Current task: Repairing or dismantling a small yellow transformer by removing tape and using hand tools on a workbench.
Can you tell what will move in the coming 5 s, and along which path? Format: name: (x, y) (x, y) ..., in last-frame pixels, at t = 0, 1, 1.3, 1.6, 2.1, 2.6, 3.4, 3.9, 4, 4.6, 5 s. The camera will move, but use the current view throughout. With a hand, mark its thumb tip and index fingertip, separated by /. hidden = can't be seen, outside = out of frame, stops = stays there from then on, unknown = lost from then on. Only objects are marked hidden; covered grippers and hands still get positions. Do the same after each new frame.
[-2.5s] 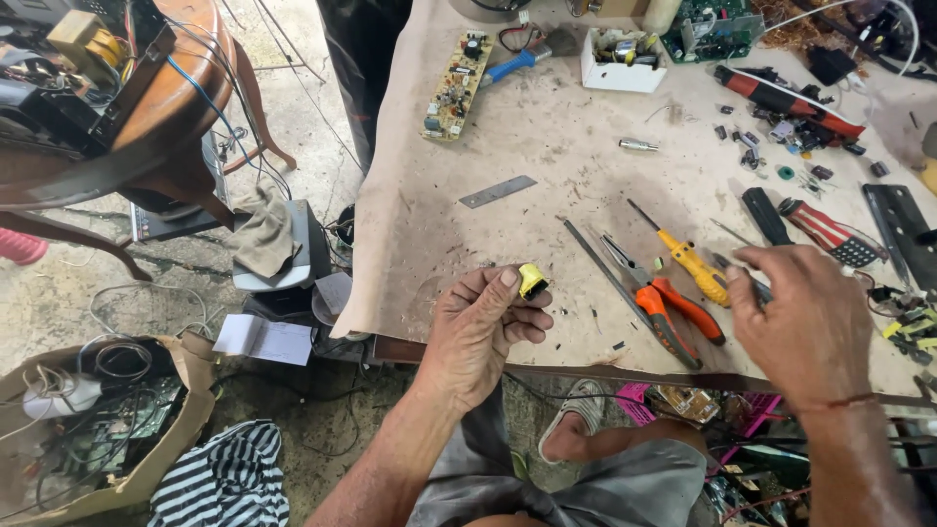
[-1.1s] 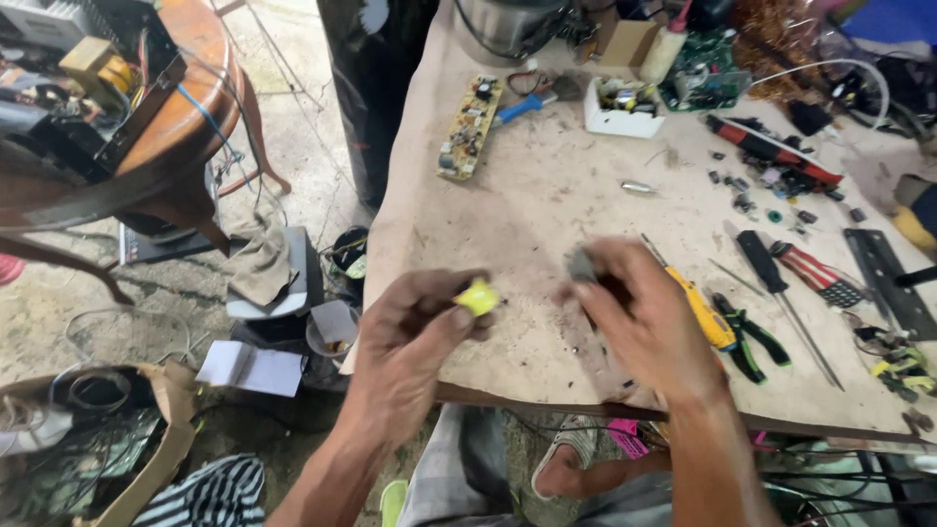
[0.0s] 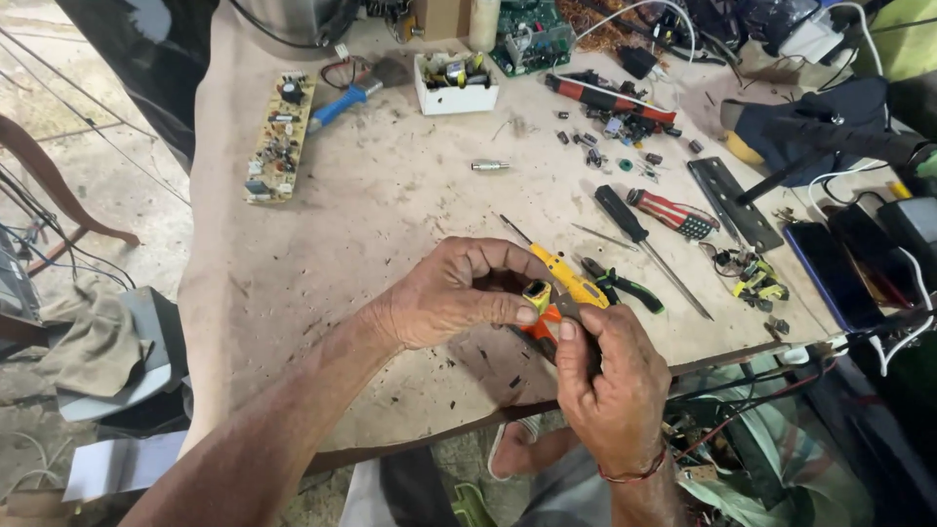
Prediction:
small yellow transformer: (537, 296) (538, 296) (529, 279) (525, 277) (522, 281) (519, 290) stops
flat metal cutter blade: (564, 300) (560, 304) (549, 304) (538, 304) (552, 309) (540, 327) stops
left hand: (528, 314)/(547, 281) (537, 317)/(550, 282) (520, 292)/(534, 256) (517, 298)/(535, 259) (513, 300)/(526, 259) (515, 313)/(523, 270) (519, 318)/(527, 275) (522, 316)/(524, 279) (519, 311)/(520, 273) (520, 303)/(528, 265) (521, 313)/(525, 271)
right hand: (570, 325)/(578, 318) (568, 321)/(565, 319) (558, 355)/(543, 335) (581, 339)/(580, 319) (541, 340)/(547, 287) (542, 348)/(541, 293) (548, 347)/(541, 298) (550, 348)/(543, 302) (545, 342)/(544, 297) (559, 338)/(551, 279) (548, 347)/(549, 283)

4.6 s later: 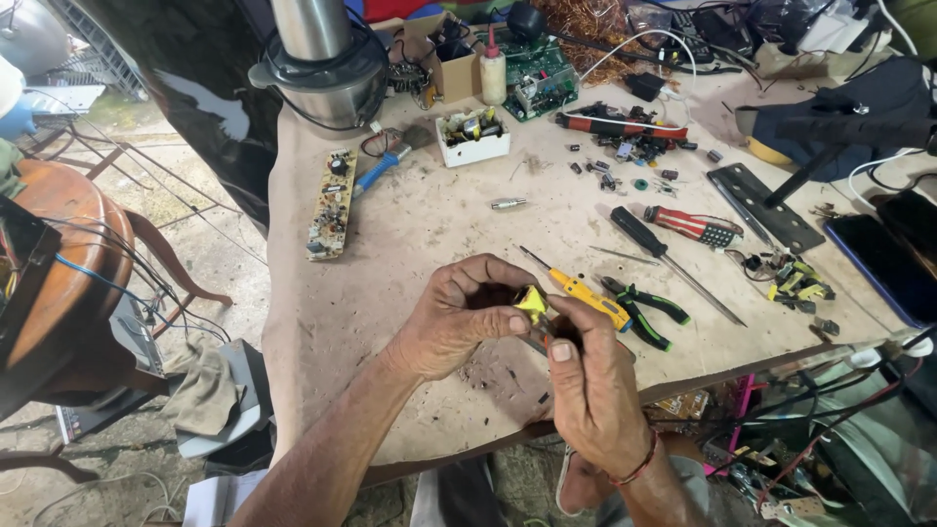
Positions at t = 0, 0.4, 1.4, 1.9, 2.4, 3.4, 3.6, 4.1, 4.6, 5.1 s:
flat metal cutter blade: (542, 332) (541, 336) (547, 322) (556, 307) (573, 315) hidden hidden (600, 290) (592, 297) (617, 284)
left hand: (525, 321)/(531, 287) (527, 329)/(530, 293) (532, 323)/(532, 290) (531, 330)/(536, 296) (533, 333)/(539, 297) (540, 340)/(549, 283) (547, 322)/(543, 301) (540, 329)/(546, 306) (546, 332)/(540, 293) (553, 316)/(552, 287)
right hand: (561, 349)/(554, 297) (553, 358)/(554, 301) (562, 335)/(550, 305) (578, 318)/(559, 301) (547, 341)/(561, 300) (565, 303)/(565, 300) (562, 310)/(563, 304) (574, 296)/(577, 305) (577, 309)/(580, 302) (583, 303)/(579, 297)

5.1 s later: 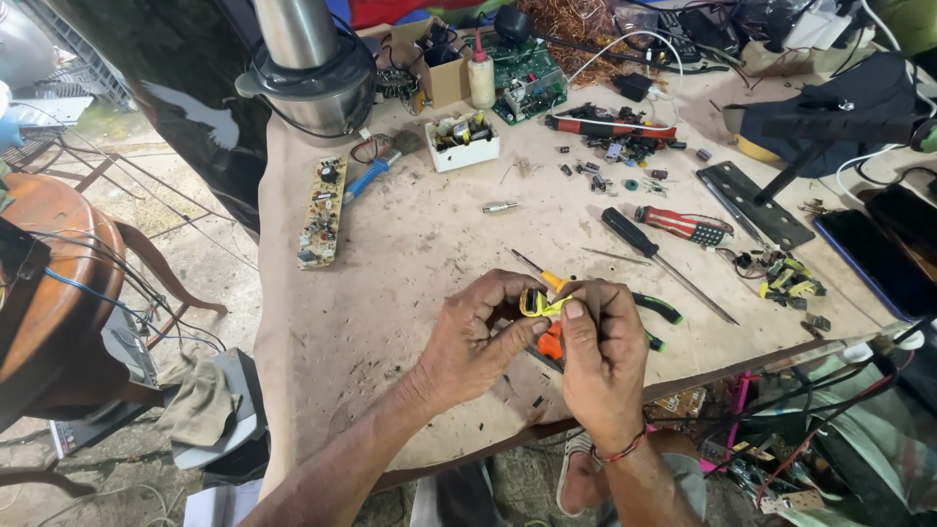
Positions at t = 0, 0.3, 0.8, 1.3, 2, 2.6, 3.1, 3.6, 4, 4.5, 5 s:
flat metal cutter blade: (608, 287) (622, 279) (647, 279) (613, 290) (566, 312) (562, 309) (555, 324) (548, 324) (555, 323) (579, 303) (578, 321)
tapered strip of yellow tape: (556, 306) (578, 291) (596, 298) (548, 303) (527, 348) stops
left hand: (545, 321)/(543, 291) (551, 332)/(561, 297) (528, 308)/(537, 269) (532, 304)/(536, 268) (544, 315)/(543, 286) (521, 312)/(535, 273) (529, 315)/(539, 287) (536, 324)/(535, 297) (537, 325)/(533, 303) (534, 330)/(543, 309) (541, 329)/(540, 307)
right hand: (574, 307)/(571, 300) (603, 285)/(595, 286) (608, 284)/(620, 284) (585, 281)/(579, 270) (558, 304)/(552, 298) (579, 338)/(579, 306) (552, 349)/(558, 301) (550, 342)/(553, 302) (555, 337)/(550, 305) (597, 318)/(572, 304) (559, 327)/(574, 291)

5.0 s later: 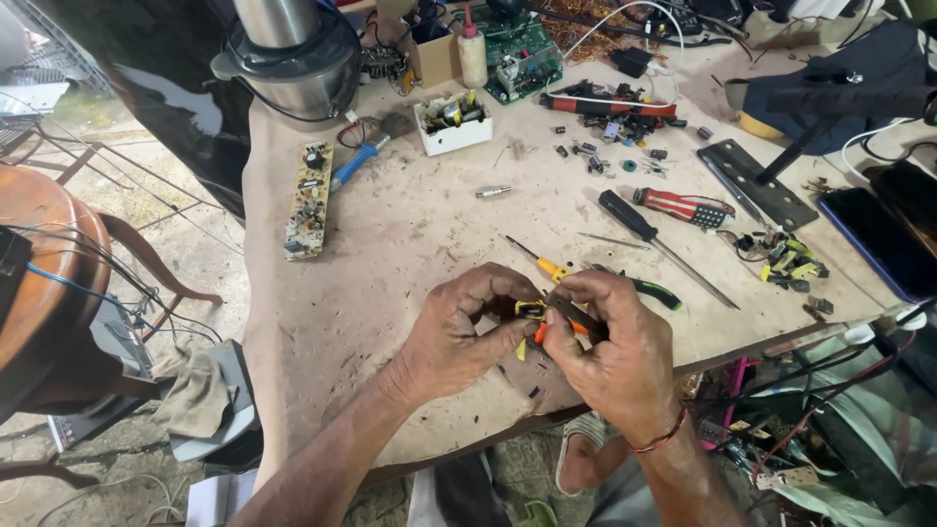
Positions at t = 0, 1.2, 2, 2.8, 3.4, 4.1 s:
flat metal cutter blade: (572, 312) (587, 312) (616, 305) (605, 306) (574, 299) (578, 311)
crumpled piece of yellow tape: hidden (551, 309) (578, 308) hidden hidden hidden
left hand: (533, 322)/(532, 299) (539, 327)/(533, 292) (542, 309)/(542, 271) (537, 308)/(537, 273) (537, 298)/(545, 271) (533, 314)/(531, 281)
right hand: (553, 318)/(568, 280) (569, 308)/(591, 286) (595, 301)/(622, 280) (549, 322)/(568, 262) (558, 304)/(563, 279) (554, 323)/(561, 296)

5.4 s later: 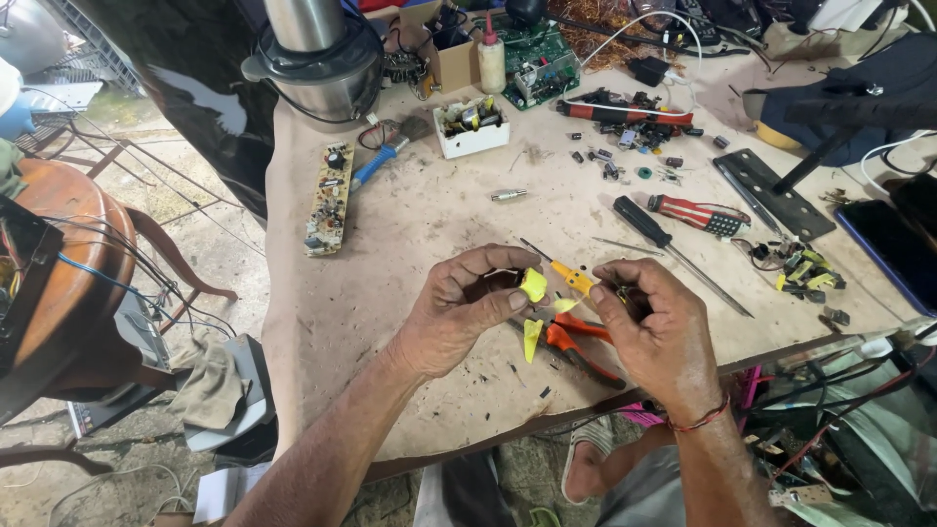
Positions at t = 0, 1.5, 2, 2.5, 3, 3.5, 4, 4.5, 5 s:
small yellow transformer: (533, 285) (544, 300) (549, 298) (550, 301) (550, 307) (554, 299) (548, 300) (547, 299) (552, 308)
flat metal cutter blade: (622, 293) hidden hidden hidden hidden hidden (580, 302) (585, 318) (582, 320)
left hand: (530, 298)/(537, 260) (551, 300)/(548, 278) (546, 306)/(550, 272) (563, 318)/(558, 281) (553, 325)/(552, 286) (551, 309)/(557, 277) (563, 318)/(565, 273) (546, 311)/(552, 282) (560, 322)/(562, 284)
right hand: (595, 286)/(599, 272) (579, 293)/(577, 299) (584, 293)/(581, 302) (580, 300)/(575, 311) (591, 302)/(587, 306) (602, 301)/(593, 305) (579, 298)/(575, 293) (566, 322)/(603, 287) (574, 321)/(597, 283)

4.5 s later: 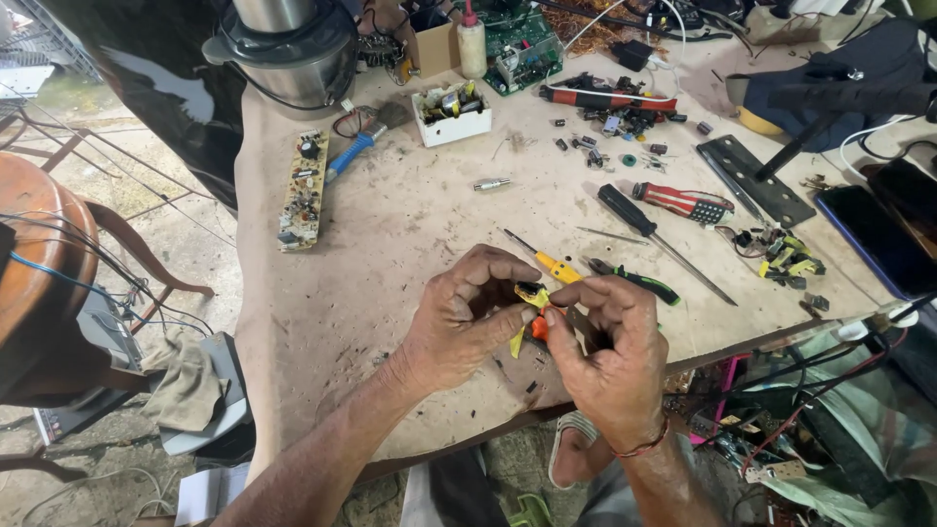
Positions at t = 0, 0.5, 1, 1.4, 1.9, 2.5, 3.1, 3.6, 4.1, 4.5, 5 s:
small yellow transformer: (531, 294) (537, 304) (536, 301) (539, 307) (542, 305) (545, 313) (543, 310) (537, 326) (541, 324) (536, 317) (536, 316)
flat metal cutter blade: (571, 313) (568, 315) (574, 316) (569, 317) (599, 290) (582, 344) hidden hidden hidden hidden hidden
left hand: (531, 307)/(536, 277) (545, 318)/(547, 278) (541, 319)/(546, 282) (546, 315)/(549, 283) (539, 312)/(550, 286) (540, 310)/(561, 299) (544, 326)/(541, 297) (544, 348)/(545, 320) (551, 344)/(549, 321) (549, 334)/(548, 315) (542, 341)/(537, 317)
right hand: (551, 317)/(589, 281) (559, 315)/(582, 276) (559, 312)/(586, 279) (559, 319)/(579, 279) (567, 315)/(579, 277) (566, 330)/(556, 317) (571, 308)/(566, 318) (563, 325)/(564, 333) (567, 325)/(560, 346) (564, 322)/(557, 340) (562, 323)/(561, 313)

